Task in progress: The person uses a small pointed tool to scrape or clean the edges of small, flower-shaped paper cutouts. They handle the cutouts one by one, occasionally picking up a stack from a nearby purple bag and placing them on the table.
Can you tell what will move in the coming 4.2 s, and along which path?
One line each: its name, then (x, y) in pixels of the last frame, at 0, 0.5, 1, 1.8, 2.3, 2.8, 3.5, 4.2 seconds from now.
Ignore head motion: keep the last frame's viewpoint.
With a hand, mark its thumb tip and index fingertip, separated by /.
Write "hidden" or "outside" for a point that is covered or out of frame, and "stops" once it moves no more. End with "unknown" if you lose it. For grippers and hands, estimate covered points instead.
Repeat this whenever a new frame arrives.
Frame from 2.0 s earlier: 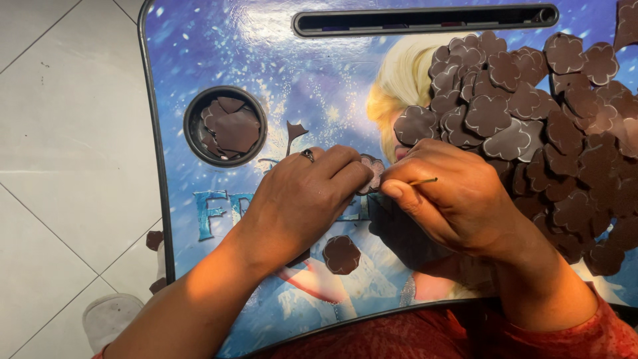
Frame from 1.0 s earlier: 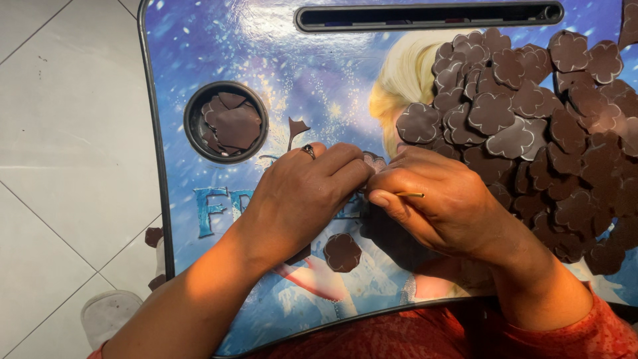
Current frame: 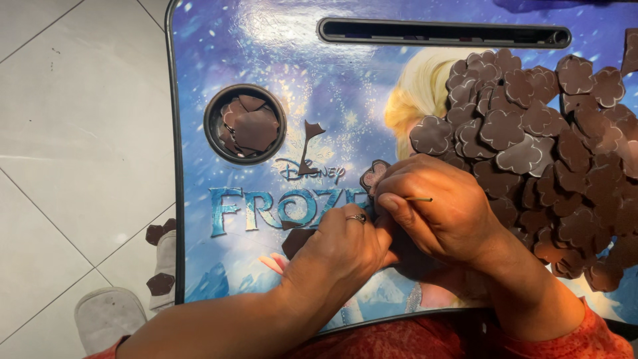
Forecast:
thin pointed tool: (419, 199) (421, 199) (414, 191) (404, 179) (433, 169) (388, 176) (323, 186) (350, 187)
small pink flower template: (376, 178) (377, 181) (387, 182) (345, 156) (353, 177) (340, 184) (336, 190) (331, 196)
brown flower cutout: (366, 177) (366, 181) (370, 185) (378, 191) (381, 191) (483, 172) (485, 165) (485, 165)
left hand: (389, 258)/(356, 244) (386, 257)/(355, 247) (385, 193)/(379, 172) (344, 152)/(338, 134) (356, 174)/(352, 167) (330, 156)/(339, 136) (231, 226)/(220, 195) (334, 334)/(327, 286)
right hand: (383, 195)/(383, 193) (389, 199)/(389, 198) (478, 149)/(454, 143) (387, 205)/(396, 171) (403, 198)/(402, 165) (511, 174)/(522, 138) (323, 214)/(319, 180) (336, 214)/(341, 191)

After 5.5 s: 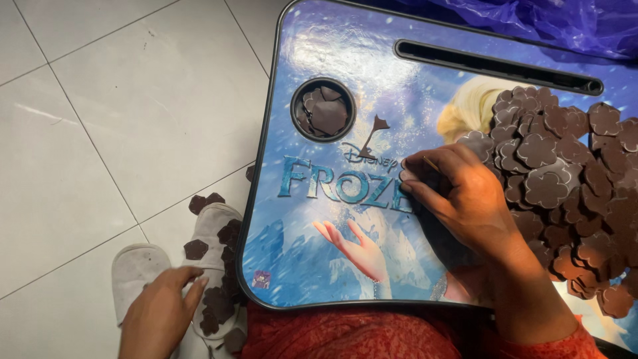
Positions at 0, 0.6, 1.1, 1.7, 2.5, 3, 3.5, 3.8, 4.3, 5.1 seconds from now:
thin pointed tool: (431, 164) (417, 151) (410, 158) (389, 166) (397, 154) (405, 147) (404, 151) (405, 148) (406, 146) hidden
small pink flower template: (408, 172) (409, 157) hidden hidden hidden hidden hidden hidden hidden hidden
purple plastic bag: (538, 25) (538, 25) outside outside hidden hidden outside outside outside outside
left hand: (200, 283)/(192, 278) (301, 9)/(296, 3) outside outside unknown
right hand: (407, 185)/(412, 162) (406, 167)/(410, 148) (405, 160)/(415, 140) (387, 160)/(396, 146) (394, 159)/(403, 135) (401, 151)/(408, 130) (399, 156)/(407, 131) (402, 153)/(409, 129) (398, 154)/(407, 129) (401, 160)/(409, 139)

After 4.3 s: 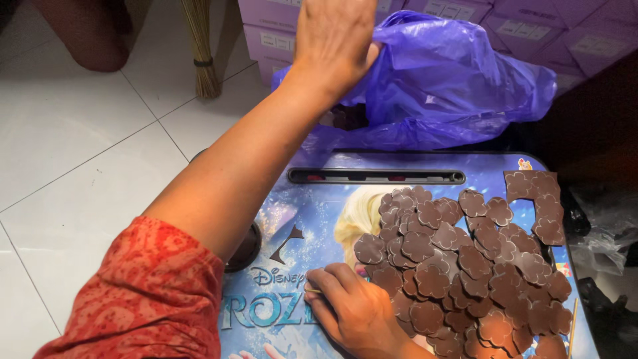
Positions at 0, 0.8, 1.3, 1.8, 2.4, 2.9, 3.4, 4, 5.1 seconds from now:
thin pointed tool: (313, 291) hidden hidden hidden hidden (311, 282) (310, 276) (336, 263) (342, 268)
purple plastic bag: (424, 88) (387, 74) (388, 81) stops
stack of brown cutouts: hidden hidden hidden hidden hidden (378, 77) (251, 150) (239, 240) (221, 238)
left hand: (382, 31)/(380, 2) (365, 132)/(363, 134) (362, 133)/(371, 130) (346, 132)/(355, 131) (356, 132)/(367, 134) (365, 91)/(380, 71) (254, 167)/(269, 122) (261, 304)/(227, 211) (238, 221)/(233, 214)
right hand: (309, 298)/(311, 276) (319, 294)/(321, 275) (310, 283)/(311, 267) (307, 291)/(310, 276) (310, 287)/(314, 271) (311, 284)/(315, 264) (308, 285)/(309, 265) (331, 278)/(335, 258) (344, 276)/(339, 261)

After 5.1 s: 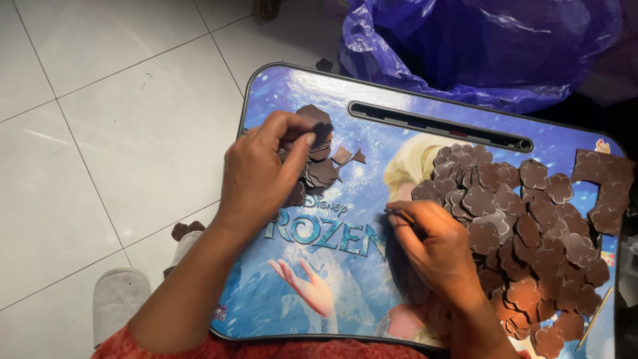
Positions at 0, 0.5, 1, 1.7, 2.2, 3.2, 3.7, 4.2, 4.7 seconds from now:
thin pointed tool: (396, 211) (434, 215) (434, 216) (397, 223) (404, 218) (416, 221) (390, 224) stops
small pink flower template: hidden (397, 208) (391, 215) (360, 235) (365, 235) (361, 229) stops
plain brown cutout: (314, 122) (365, 227) (355, 230) (352, 229) (352, 230) (358, 227) stops
left hand: (310, 140)/(305, 132) (362, 239)/(370, 203) (348, 245)/(364, 211) (355, 250)/(353, 218) (352, 252)/(350, 215) (350, 235)/(348, 222) (348, 233)/(349, 220) (339, 223)/(349, 217) (346, 226)/(350, 218)
right hand: (396, 219)/(394, 204) (412, 212)/(411, 205) (403, 216)/(406, 204) (370, 233)/(371, 223) (377, 228)/(373, 220) (387, 229)/(390, 216) (370, 244)/(373, 218) stops

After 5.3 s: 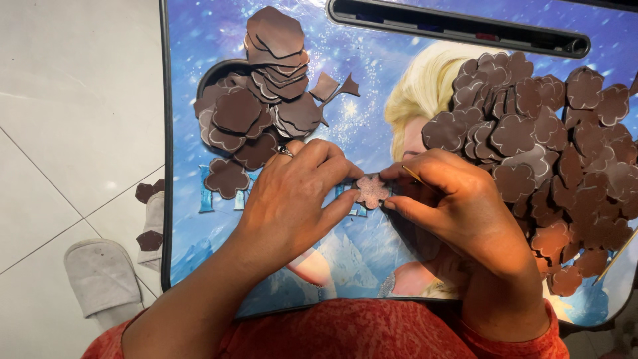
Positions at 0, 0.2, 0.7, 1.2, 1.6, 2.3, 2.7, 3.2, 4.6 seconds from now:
thin pointed tool: (412, 174) (407, 174) (405, 176) (409, 173) (415, 165) (434, 173) (401, 184) (451, 173) (391, 202)
small pink flower template: (372, 190) (371, 190) (369, 190) (370, 189) (366, 187) (368, 183) (372, 189) (403, 166) (359, 207)
plain brown cutout: (370, 190) (369, 190) (367, 190) (371, 188) (363, 186) (367, 180) (368, 192) (368, 189) (352, 207)
left hand: (354, 199)/(355, 178) (355, 198)/(355, 179) (353, 198)/(355, 180) (354, 210)/(374, 192) (341, 238)/(365, 192) (359, 217)/(372, 185) (369, 213)/(369, 170) (364, 223)/(371, 149) (355, 231)/(351, 191)
right hand: (393, 204)/(391, 171) (390, 202)/(389, 172) (387, 201)/(387, 174) (398, 193)/(389, 172) (405, 174)/(397, 170) (476, 176)/(442, 185) (383, 196)/(389, 170) (425, 172)/(431, 156) (375, 204)/(375, 187)

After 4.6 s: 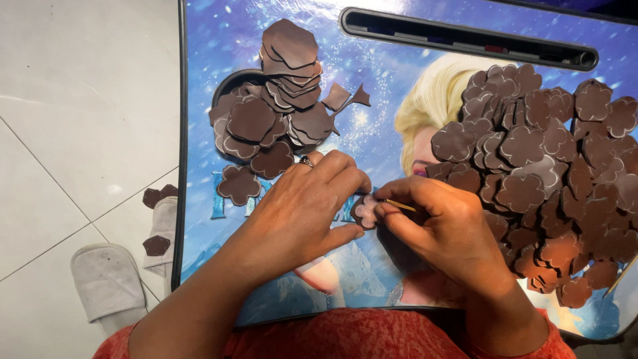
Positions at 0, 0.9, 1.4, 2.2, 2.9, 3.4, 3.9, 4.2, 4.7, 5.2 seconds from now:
thin pointed tool: (400, 205) (398, 213) (396, 212) (398, 210) (404, 216) stops
plain brown cutout: (362, 210) (362, 216) (361, 217) (370, 218) stops
left hand: (365, 234)/(361, 193) (354, 223)/(366, 189) (360, 222)/(365, 186) (359, 221)/(360, 200) (361, 223)/(360, 201) (360, 223)/(358, 201) (361, 225)/(359, 201) (363, 225)/(359, 200) (368, 231)/(361, 202) (371, 230)/(360, 204)
right hand: (384, 207)/(384, 190) (384, 215)/(379, 195) (381, 214)/(378, 195) (388, 226)/(387, 199) (395, 221)/(390, 195) (394, 224)/(387, 196) stops

